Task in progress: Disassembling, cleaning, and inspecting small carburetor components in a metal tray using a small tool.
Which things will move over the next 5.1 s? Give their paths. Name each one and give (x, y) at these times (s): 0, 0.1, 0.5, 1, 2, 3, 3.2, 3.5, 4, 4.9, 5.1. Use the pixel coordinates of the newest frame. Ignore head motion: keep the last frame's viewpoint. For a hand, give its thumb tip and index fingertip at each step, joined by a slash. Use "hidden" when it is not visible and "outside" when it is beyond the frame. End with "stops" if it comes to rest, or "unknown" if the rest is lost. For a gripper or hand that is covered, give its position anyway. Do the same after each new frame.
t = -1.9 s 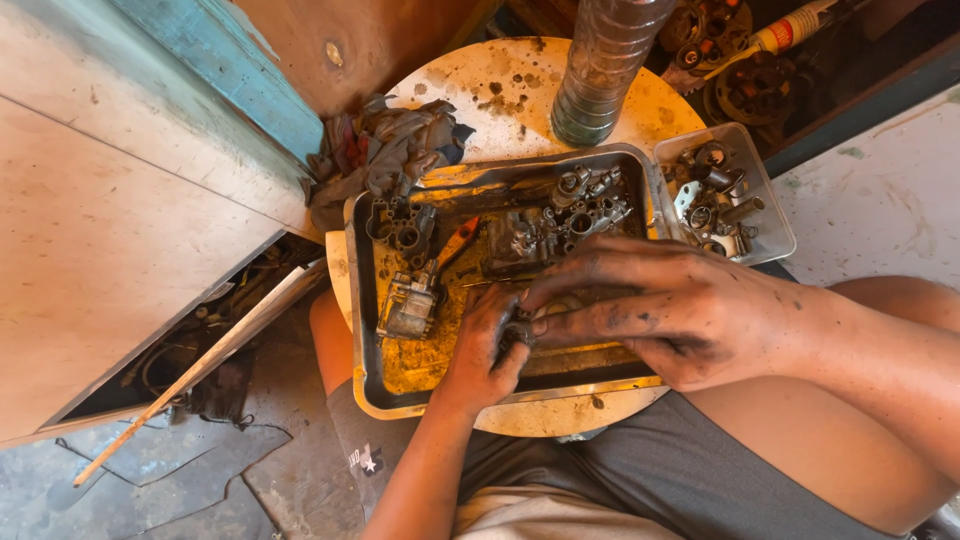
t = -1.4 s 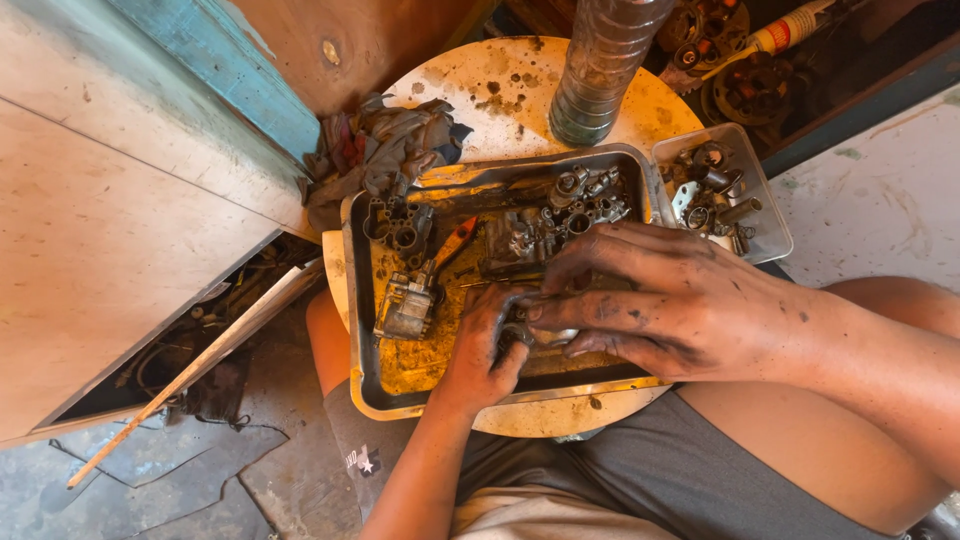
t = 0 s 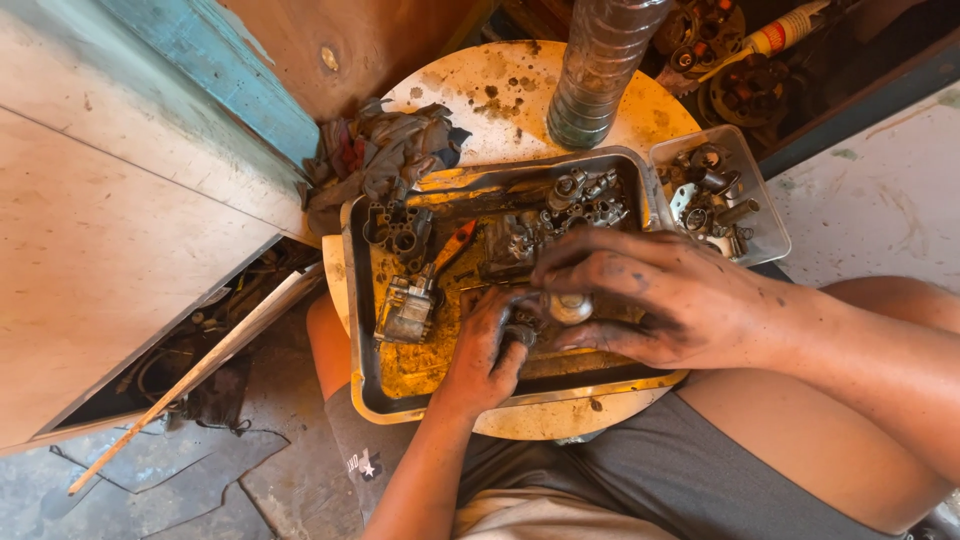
long screwdriver with round-ended handle: (566, 309) (561, 313) (558, 311) (559, 315) (573, 290) (647, 301) (631, 314) (598, 310) stops
dark greasy carburetor body: (518, 328) (517, 328) (516, 333) (512, 330) (523, 339) (523, 319) (526, 312) (526, 307) (515, 324) (523, 334) (522, 334)
left hand: (525, 336)/(539, 302) (525, 336)/(536, 297) (549, 336)/(537, 311) (547, 331)/(538, 331) (560, 338)/(559, 334) (553, 319)/(558, 307) (553, 312)/(556, 300) (553, 308)/(559, 290) (549, 323)/(558, 308) (554, 336)/(558, 325) (554, 336)/(559, 318)
right hand: (570, 350)/(556, 298) (570, 351)/(542, 301) (576, 337)/(544, 306) (587, 338)/(589, 324) (568, 326)/(553, 276) (674, 299)/(673, 284) (652, 325)/(633, 274) (621, 304)/(595, 273) (523, 166)/(495, 164) (523, 189)/(504, 176) (508, 181)/(500, 172)

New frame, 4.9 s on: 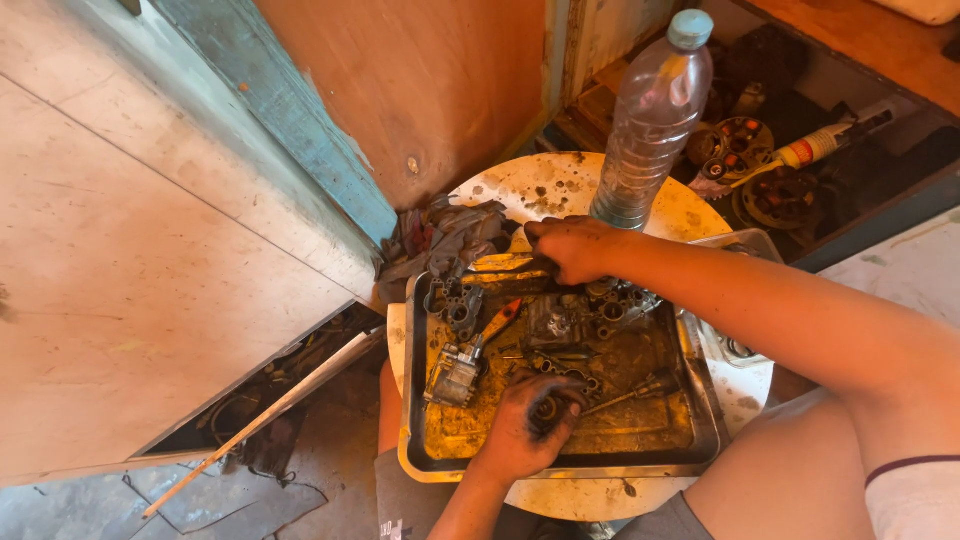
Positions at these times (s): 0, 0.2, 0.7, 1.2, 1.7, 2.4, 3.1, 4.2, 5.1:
dark greasy carburetor body: (550, 405) (549, 405) (538, 402) (541, 402) (542, 401) (561, 394) (565, 396) (570, 389) (569, 380)
small thin black gasket piece: hidden (522, 267) (543, 278) (549, 249) (555, 223) (546, 208) stops
left hand: (578, 408)/(583, 400) (578, 409)/(584, 393) (542, 398)/(541, 371) (548, 400)/(552, 378) (551, 399)/(555, 378) (580, 405)/(571, 370) (577, 420)/(564, 373) (589, 407)/(573, 369) (585, 392)/(575, 358)
right hand: (559, 278)/(543, 266) (546, 270)/(539, 263) (556, 288)/(553, 268) (575, 282)/(563, 288) (580, 249)/(561, 209) (596, 293)/(589, 276) (682, 357)/(685, 307) (726, 326)/(724, 277) (695, 277)/(707, 217)

